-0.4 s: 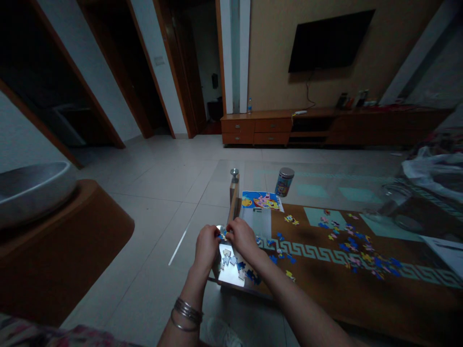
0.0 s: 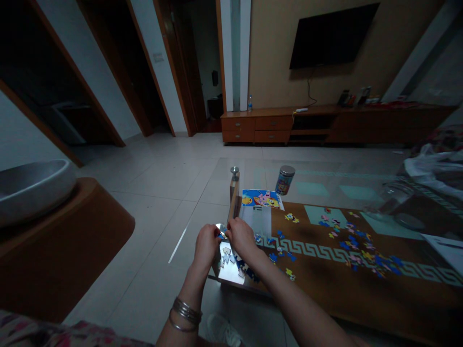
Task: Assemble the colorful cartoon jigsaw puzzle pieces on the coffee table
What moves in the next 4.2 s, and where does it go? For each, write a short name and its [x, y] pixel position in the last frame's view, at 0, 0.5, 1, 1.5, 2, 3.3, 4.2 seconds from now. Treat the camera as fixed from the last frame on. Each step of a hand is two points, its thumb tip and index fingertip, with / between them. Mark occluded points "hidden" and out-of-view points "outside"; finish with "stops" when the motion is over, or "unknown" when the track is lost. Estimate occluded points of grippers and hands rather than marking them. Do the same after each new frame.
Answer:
blue and yellow puzzle piece: [222, 232] [225, 234] [225, 235] [225, 236] [225, 235] [268, 245] [324, 281]
left hand: [217, 239]/[219, 235] [219, 239]/[222, 234] [220, 238]/[222, 236] [217, 239]/[220, 236] [220, 239]/[221, 234] [262, 250]/[261, 249] [310, 304]/[323, 296]
right hand: [230, 232]/[228, 229] [230, 237]/[227, 232] [230, 237]/[227, 231] [231, 237]/[229, 232] [232, 234]/[228, 232] [266, 251]/[264, 252] [334, 289]/[319, 272]

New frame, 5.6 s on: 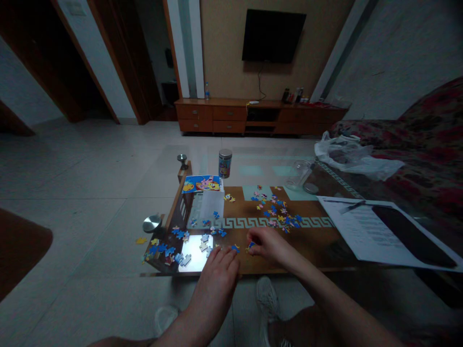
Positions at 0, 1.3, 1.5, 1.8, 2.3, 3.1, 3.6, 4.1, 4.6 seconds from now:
small multicolored puzzle piece: [251, 245] [215, 239] [214, 239] [211, 238] [176, 216] [170, 221] hidden hidden hidden
left hand: [232, 270]/[241, 264] [217, 240]/[213, 242] [217, 241]/[212, 242] [213, 241]/[210, 241] [176, 214]/[177, 213] [167, 224]/[171, 221] [170, 244]/[173, 233] [186, 244]/[189, 242] [228, 278]/[231, 288]
right hand: [252, 252]/[250, 249] [212, 241]/[217, 237] [213, 241]/[215, 237] [210, 237]/[216, 236] [233, 222]/[232, 223] [210, 218]/[204, 219] [235, 240]/[217, 231] [225, 237]/[211, 234] [229, 245]/[216, 246]

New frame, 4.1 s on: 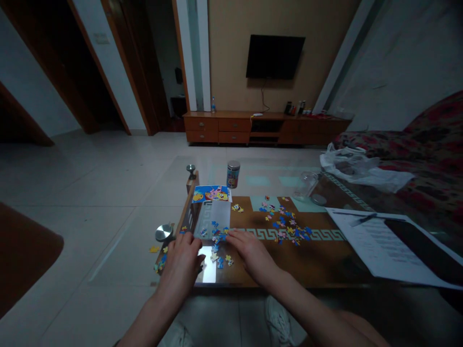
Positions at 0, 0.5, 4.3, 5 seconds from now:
yellow cartoon face puzzle section: [237, 208] [237, 208] [237, 208] [245, 219]
left hand: [198, 254]/[200, 252] [240, 290]/[243, 301] [240, 225]/[239, 227] [233, 226]/[241, 227]
right hand: [236, 249]/[222, 244] [240, 256]/[227, 257] [238, 222]/[239, 229] [253, 225]/[247, 221]

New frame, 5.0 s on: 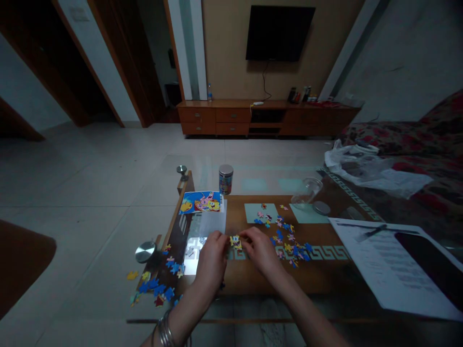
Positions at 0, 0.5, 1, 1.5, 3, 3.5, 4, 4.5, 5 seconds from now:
left hand: [222, 246]/[232, 246] [225, 247]/[227, 249] [225, 246]/[229, 250] [224, 246]/[230, 246] [231, 243]/[231, 242] [226, 245]/[232, 245] [222, 248]/[231, 247] stops
right hand: [245, 243]/[238, 238] [239, 244]/[234, 236] [242, 246]/[234, 237] [242, 247]/[233, 239] [234, 242]/[233, 242] [286, 237]/[280, 236] [290, 249]/[288, 248] [292, 250]/[289, 251] [266, 235]/[266, 241]

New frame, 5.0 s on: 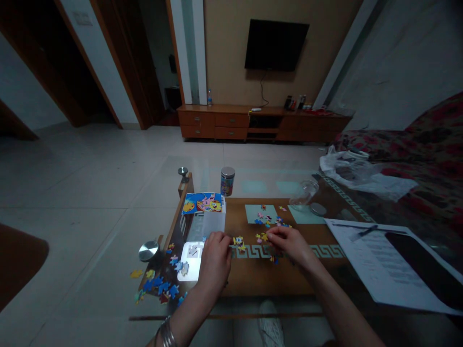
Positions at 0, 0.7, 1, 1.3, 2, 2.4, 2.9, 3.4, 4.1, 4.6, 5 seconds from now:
bright yellow puzzle piece: [264, 237] [239, 241] [234, 240] [238, 240] hidden hidden hidden hidden hidden hidden hidden
right hand: [267, 233]/[267, 239] [243, 240]/[245, 242] [238, 243]/[238, 246] [248, 242]/[242, 240] [246, 246]/[240, 241] stops

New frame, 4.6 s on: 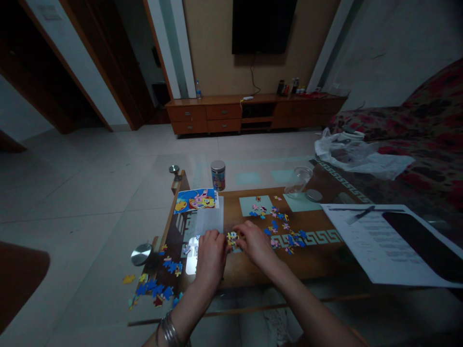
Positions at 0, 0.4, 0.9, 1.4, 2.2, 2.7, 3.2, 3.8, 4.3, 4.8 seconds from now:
left hand: [227, 246]/[226, 246] [226, 249]/[225, 248] [230, 245]/[229, 246] [229, 245]/[230, 243] [227, 253]/[230, 246] [225, 247]/[228, 249] [237, 268]/[244, 270] [257, 280]/[260, 262] [267, 297]/[261, 275] [261, 293]/[263, 282]
right hand: [240, 240]/[234, 232] [240, 240]/[234, 232] [240, 240]/[234, 232] [241, 240]/[234, 232] [241, 240]/[234, 232] [240, 240]/[234, 232] [240, 237]/[234, 233] [270, 211]/[264, 204] [267, 213]/[264, 210] [272, 220]/[272, 222]

